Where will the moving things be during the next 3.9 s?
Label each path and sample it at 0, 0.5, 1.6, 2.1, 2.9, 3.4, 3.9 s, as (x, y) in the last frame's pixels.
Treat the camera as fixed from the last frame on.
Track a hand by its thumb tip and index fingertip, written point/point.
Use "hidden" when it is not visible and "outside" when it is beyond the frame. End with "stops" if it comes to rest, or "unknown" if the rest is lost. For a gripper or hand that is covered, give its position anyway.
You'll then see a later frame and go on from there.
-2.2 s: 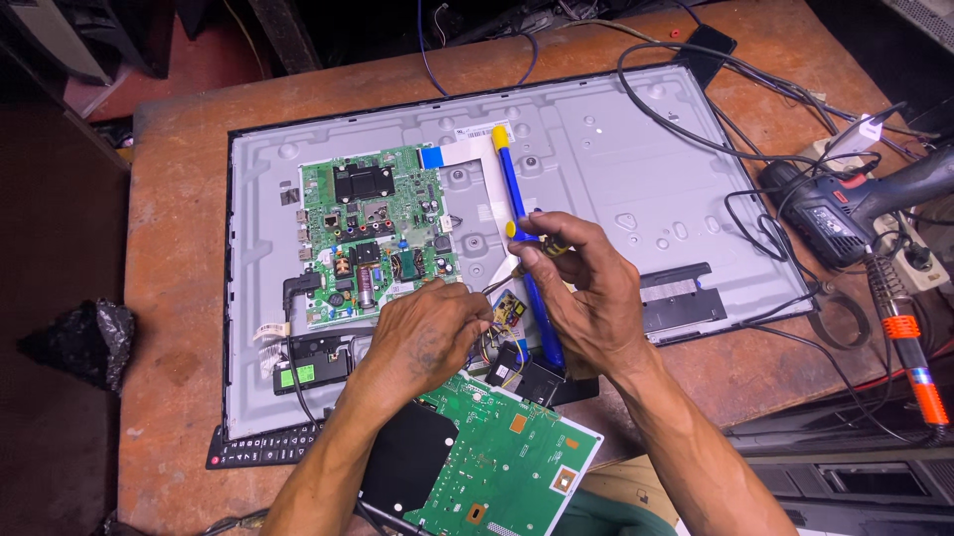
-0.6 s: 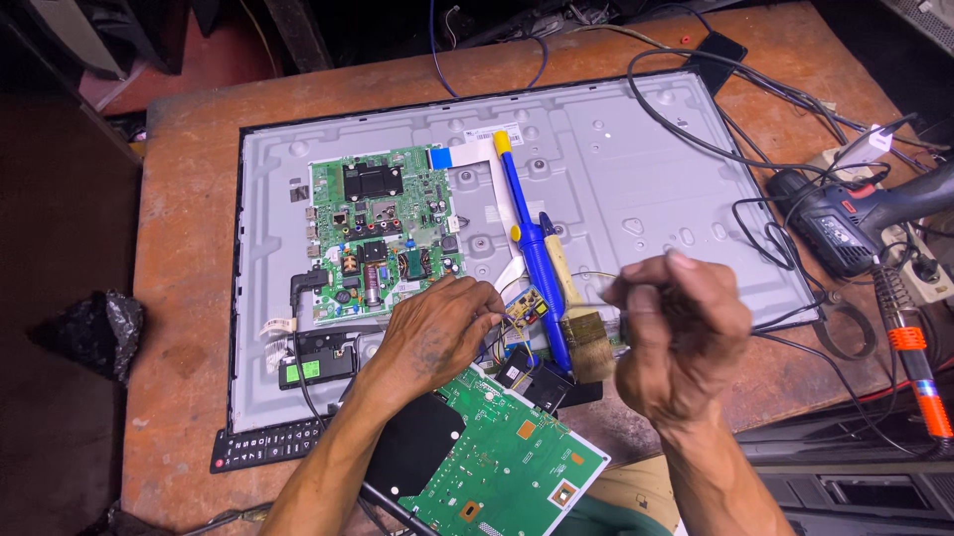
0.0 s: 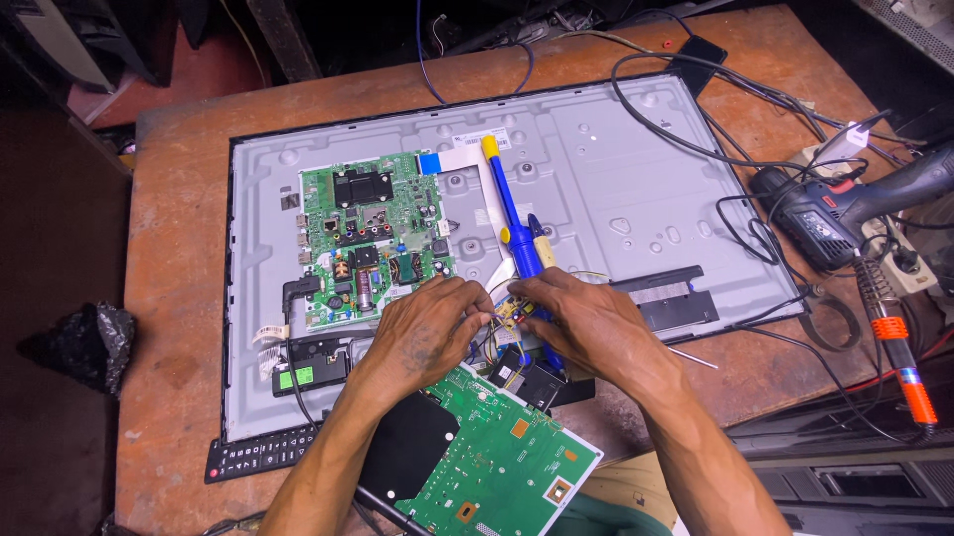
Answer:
yellow and black screwdriver: (634, 338) (640, 344) (538, 402) (513, 395) (528, 397) (601, 391) (783, 406)
large green circuit board with black plate: (474, 454) (474, 454) (461, 467) (438, 476) (443, 474) (512, 473) (661, 456)
small yellow circuit module with wires: (516, 311) (527, 320) (487, 314) (456, 311) (468, 304) (551, 294) (762, 283)
left hand: (486, 322)/(482, 324) (484, 327)/(488, 331) (450, 331)/(458, 336) (418, 330)/(428, 329) (427, 325)/(438, 329) (507, 315)/(511, 317) (710, 301)/(705, 303)
right hand: (531, 331)/(523, 303) (535, 342)/(531, 309) (497, 418)/(514, 439) (473, 419)/(489, 443) (479, 419)/(492, 441) (552, 414)/(562, 435) (717, 419)/(704, 436)

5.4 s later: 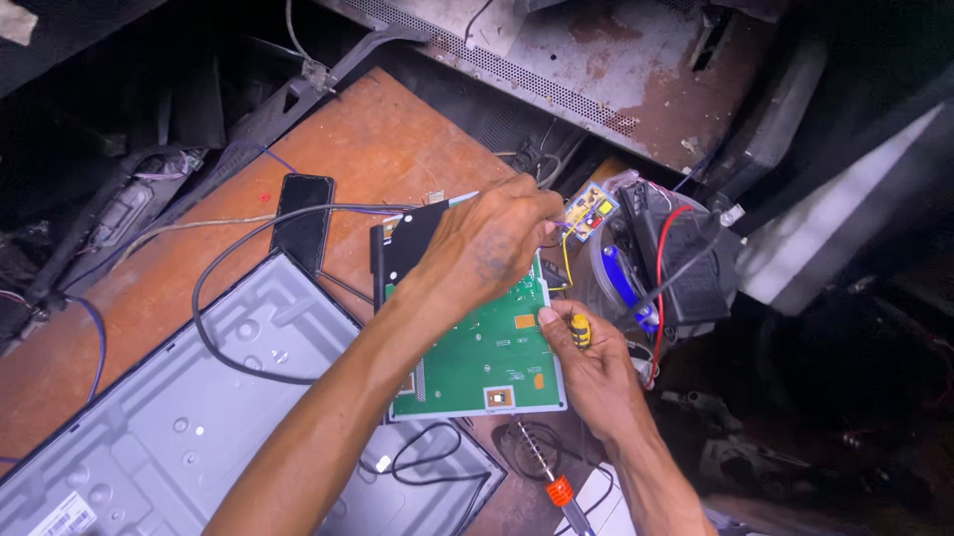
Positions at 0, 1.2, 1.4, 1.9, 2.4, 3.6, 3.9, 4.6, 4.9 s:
yellow and black screwdriver: (581, 331) (550, 319) (549, 329) (557, 371) outside outside outside outside outside
large green circuit board with black plate: (470, 313) (456, 313) (454, 312) (464, 293) (457, 284) stops
small yellow circuit module with wires: (589, 210) (556, 250) hidden hidden hidden hidden hidden hidden hidden
left hand: (547, 237)/(553, 238) (519, 254)/(529, 253) (527, 259)/(523, 257) (463, 298)/(470, 279) (352, 514)/(359, 502) outside outside outside outside
right hand: (537, 325)/(527, 338) (516, 311)/(539, 275) (517, 324)/(539, 291) (514, 362)/(536, 316) outside/(369, 480) outside outside outside outside

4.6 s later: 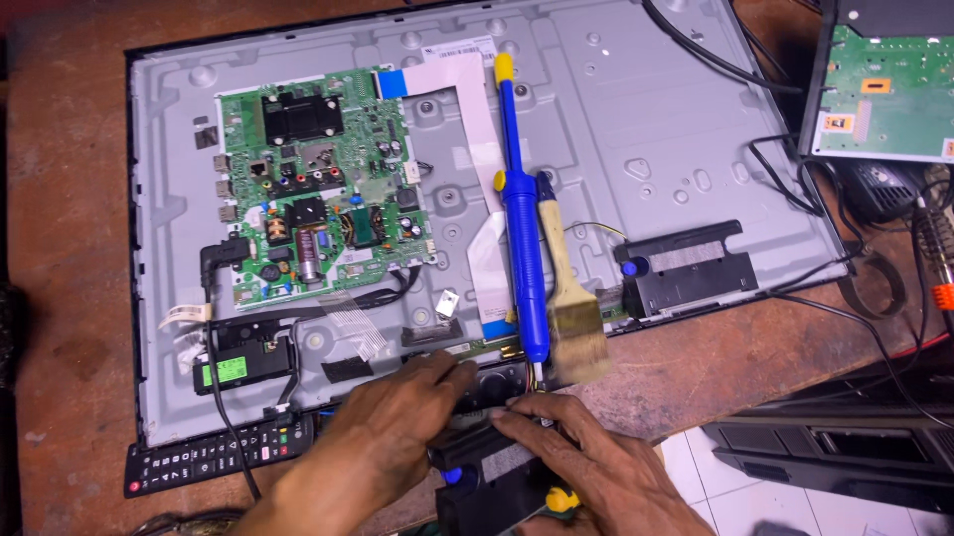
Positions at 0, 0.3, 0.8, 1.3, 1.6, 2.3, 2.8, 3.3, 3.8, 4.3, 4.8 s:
yellow and black screwdriver: (566, 499) (516, 451) (491, 410) (579, 344) (584, 350) (587, 350) (586, 354) (517, 352) (496, 334) (482, 362) (459, 357)
black TV speaker with blue grommets: (496, 476) (441, 433) (426, 387) (420, 369) (382, 351) (369, 342) (366, 345) (368, 339) stops
left hand: (404, 439)/(470, 377) (353, 412)/(378, 350) (405, 438)/(424, 341) (369, 426)/(407, 324) (331, 424)/(360, 314) (322, 412)/(342, 310) (325, 415)/(344, 311) (327, 411)/(350, 305) (329, 408)/(348, 317) (298, 369)/(328, 297) (290, 341)/(312, 314)
right hand: (515, 521)/(500, 420) (463, 479)/(442, 384) (451, 434)/(426, 360) (545, 332)/(575, 284) (558, 333)/(588, 280) (559, 336)/(584, 280) (536, 346)/(571, 282) (493, 361)/(428, 317) (470, 354)/(424, 316) (441, 395)/(437, 322) (420, 379)/(406, 316)

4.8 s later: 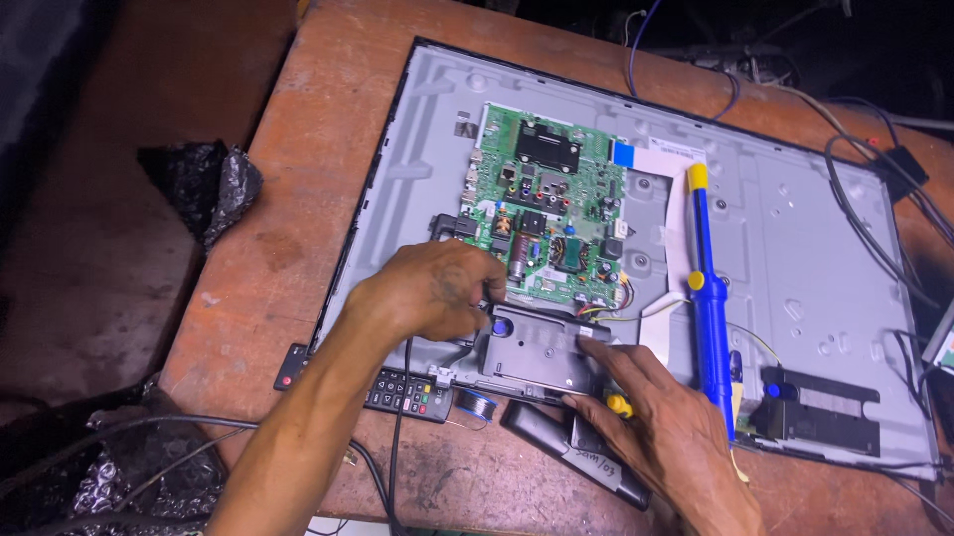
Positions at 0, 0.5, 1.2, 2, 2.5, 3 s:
yellow and black screwdriver: (625, 406) (617, 421) (622, 409) (624, 421) (685, 330) (668, 322)
black TV speaker with blue grommets: (540, 353) (539, 356) (536, 350) (535, 354) (546, 356) (575, 354)
left hand: (474, 324)/(494, 310) (487, 335)/(487, 311) (481, 335)/(487, 318) (487, 337)/(488, 322) (469, 337)/(481, 313) (526, 317)/(529, 259)
right hand: (578, 410)/(584, 350) (575, 415)/(574, 348) (575, 412)/(572, 348) (582, 426)/(561, 351) (656, 333)/(642, 288) (629, 307)/(630, 300)

